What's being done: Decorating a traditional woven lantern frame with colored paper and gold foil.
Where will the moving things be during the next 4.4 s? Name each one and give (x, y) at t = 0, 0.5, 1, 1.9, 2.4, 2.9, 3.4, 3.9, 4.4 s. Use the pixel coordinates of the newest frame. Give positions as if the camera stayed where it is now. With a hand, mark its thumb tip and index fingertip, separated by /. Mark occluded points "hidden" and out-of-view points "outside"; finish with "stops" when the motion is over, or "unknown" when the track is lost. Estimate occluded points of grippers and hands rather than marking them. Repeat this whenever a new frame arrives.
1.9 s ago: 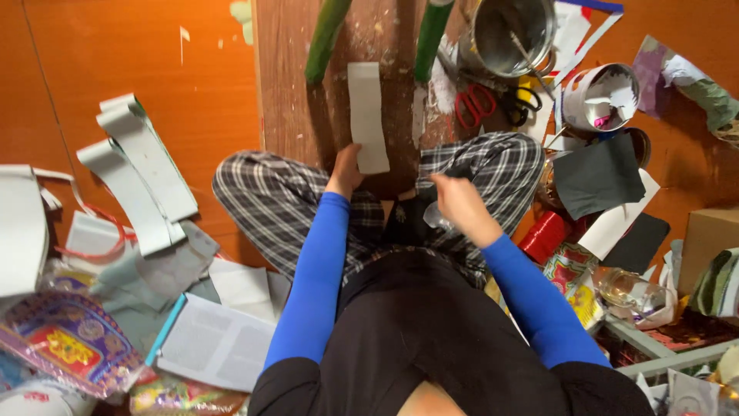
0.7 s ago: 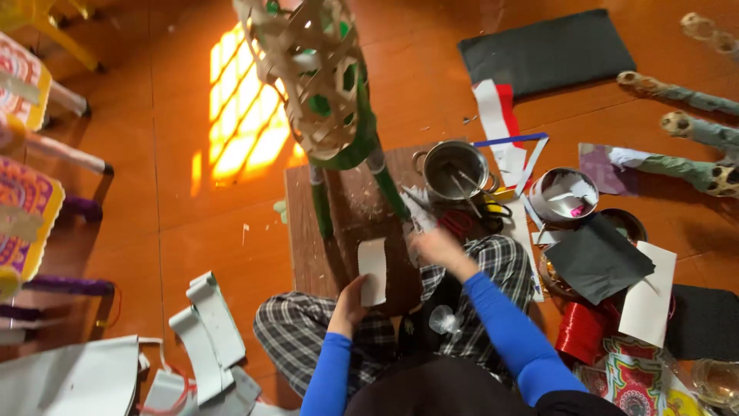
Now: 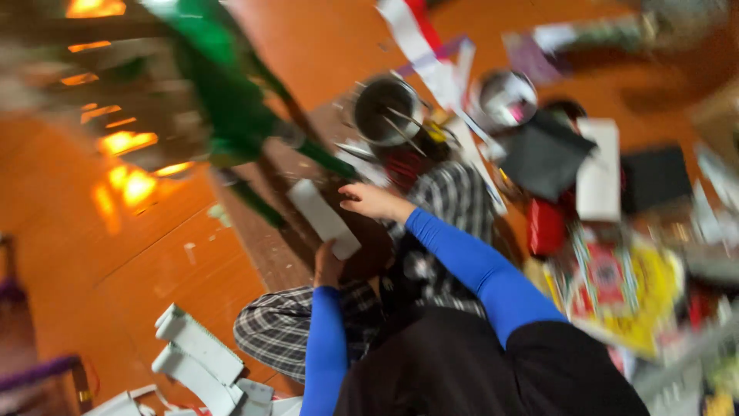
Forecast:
creased white paper sheet: (301, 409) (301, 409) (301, 409) (300, 398) outside outside stops
left hand: (348, 242)/(344, 230) (326, 246)/(310, 243) (216, 358)/(205, 358) outside/(288, 412) (274, 408)/(254, 413) outside (264, 309)/(263, 308) (314, 246)/(316, 247) (318, 250)/(307, 255)
right hand: (342, 204)/(341, 187) (501, 190)/(502, 190) (442, 162)/(449, 164) (430, 153)/(439, 151) (427, 150)/(435, 147) (427, 144)/(432, 145) (443, 150)/(451, 150) (438, 180)/(439, 168) (467, 209)/(471, 197)

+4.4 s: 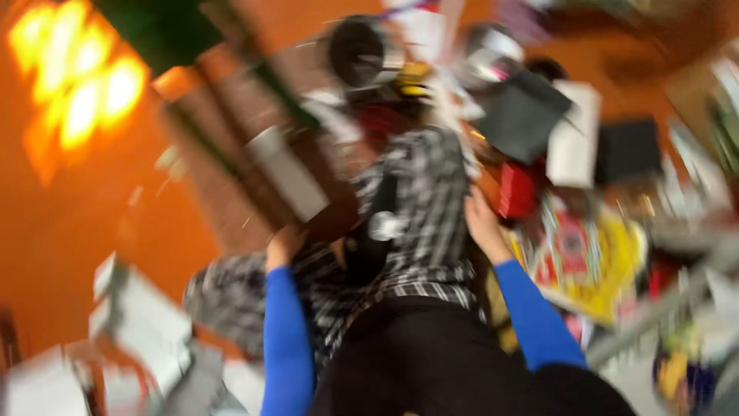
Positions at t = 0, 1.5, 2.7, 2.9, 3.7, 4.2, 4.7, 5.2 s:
dark gray paper sheet: (522, 113) (522, 113) (522, 113) (522, 113) (522, 113) (540, 124) stops
left hand: (309, 228)/(298, 232) (304, 222)/(295, 223) stops
right hand: (467, 199)/(472, 187) (541, 267)/(542, 265) (510, 255)/(529, 246) (495, 248)/(510, 236) (502, 224)/(506, 224) (546, 147)/(545, 140) (521, 157)/(531, 146) (516, 171)/(539, 158)

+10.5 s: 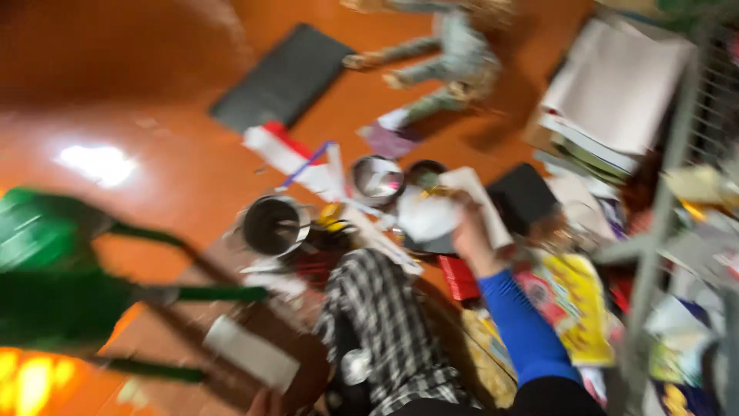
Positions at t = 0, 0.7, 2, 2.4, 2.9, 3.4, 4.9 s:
gold foil sheet: (430, 210) (286, 371) (256, 373) (261, 349) (255, 323) (271, 312) (197, 333)
left hand: (284, 392)/(297, 381) (265, 382)/(267, 361) (229, 383)/(231, 377) (224, 390)/(228, 382) (223, 386)/(222, 380) (232, 384)/(237, 383) (126, 402)/(115, 391)
right hand: (448, 206)/(441, 202) (285, 358)/(271, 342) (268, 324)/(245, 299) (279, 280)/(276, 282) (285, 252)/(281, 245) (296, 242)/(296, 234) (220, 244)/(230, 242)

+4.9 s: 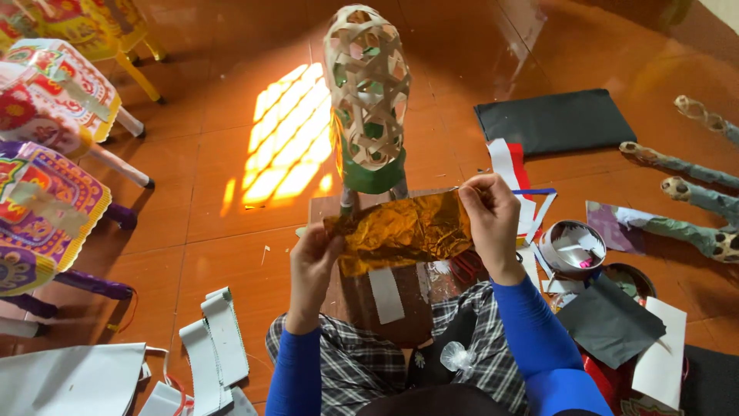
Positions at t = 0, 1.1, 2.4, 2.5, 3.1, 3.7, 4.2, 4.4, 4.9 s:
green horse lantern frame with woven head: (369, 133) (369, 133) (369, 133) (369, 133) (369, 133) (369, 133) (377, 117) (374, 114) (352, 109)
gold foil sheet: (402, 231) (355, 164) (362, 166) (362, 167) (353, 166) (350, 165) (353, 164) (347, 162) (332, 152)
left hand: (338, 237)/(338, 226) (277, 148)/(291, 156) (330, 128)/(339, 133) (335, 129)/(343, 132) (330, 126)/(335, 128) (329, 129)/(302, 111) (346, 119)/(344, 102) (341, 117)/(345, 102) (316, 105)/(326, 89)
right hand: (461, 188)/(464, 192) (428, 117)/(440, 95) (389, 125)/(391, 107) (381, 126)/(385, 106) (369, 125)/(380, 104) (377, 134)/(395, 93) (373, 134)/(387, 85) (368, 132)/(380, 83) (360, 117)/(356, 81)

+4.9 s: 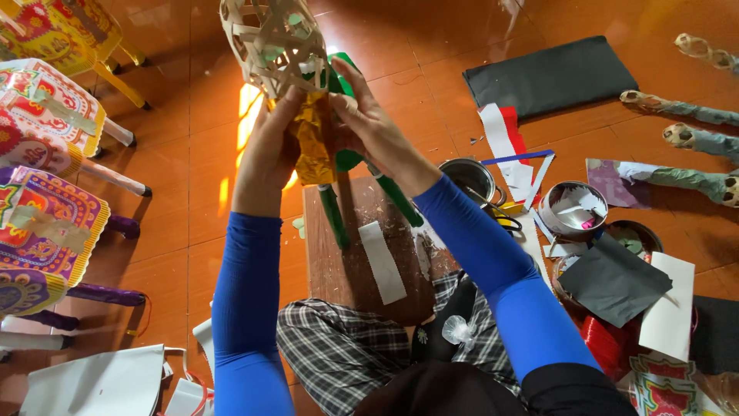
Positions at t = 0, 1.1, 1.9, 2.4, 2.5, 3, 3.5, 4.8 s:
green horse lantern frame with woven head: (303, 92) (262, 126) (245, 162) (270, 164) (271, 164) (273, 162) (273, 165) (257, 169)
gold foil sheet: (314, 139) (291, 151) (292, 184) (301, 196) (302, 197) (306, 197) (310, 203) (306, 195)
left hand: (291, 90)/(302, 72) (236, 146)/(246, 124) (243, 196)/(240, 174) (258, 214)/(279, 178) (257, 214)/(280, 177) (257, 213)/(274, 177) (265, 223)/(271, 187) (270, 218)/(271, 187)
right hand: (338, 99)/(334, 60) (308, 152)/(311, 136) (331, 212)/(349, 156) (335, 209)/(343, 149) (329, 222)/(338, 155) (326, 229)/(330, 163) (334, 225)/(322, 159) (326, 206)/(327, 196)

